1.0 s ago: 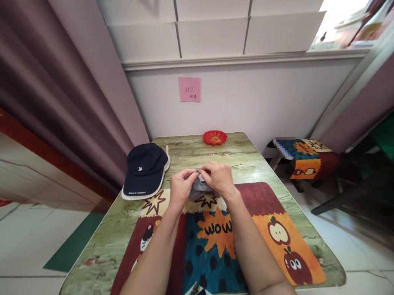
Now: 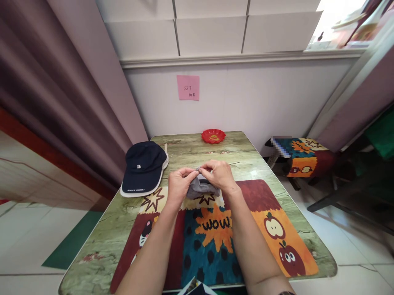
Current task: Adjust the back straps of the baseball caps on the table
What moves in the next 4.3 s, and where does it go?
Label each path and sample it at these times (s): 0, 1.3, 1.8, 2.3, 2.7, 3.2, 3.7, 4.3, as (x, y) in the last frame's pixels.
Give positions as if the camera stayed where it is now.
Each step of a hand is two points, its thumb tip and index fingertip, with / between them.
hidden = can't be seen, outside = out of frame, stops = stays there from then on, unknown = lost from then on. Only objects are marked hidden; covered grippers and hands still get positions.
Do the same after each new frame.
gray baseball cap: (202, 185) (192, 179) (203, 179) (208, 177) (209, 167) (141, 147) (141, 165) (141, 165)
left hand: (200, 172)/(197, 172) (170, 163)/(168, 164) (186, 181)/(197, 183) (185, 183)/(189, 178) (187, 169)/(188, 162) (121, 162)/(119, 156) (124, 176)/(107, 172) (152, 167)/(140, 159)
right hand: (202, 170)/(201, 172) (207, 180)/(205, 179) (218, 163)/(217, 162) (225, 166)/(223, 164) (235, 167)/(222, 161) (229, 166)/(218, 161) stops

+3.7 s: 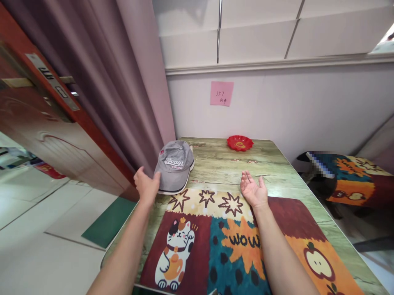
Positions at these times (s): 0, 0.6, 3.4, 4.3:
left hand: (160, 171)/(147, 165) (183, 165)/(172, 156) (216, 151)/(225, 172) (188, 158)/(182, 154)
right hand: (260, 177)/(249, 171) (258, 176)/(248, 170) (235, 150)/(231, 168) (231, 150)/(230, 157)

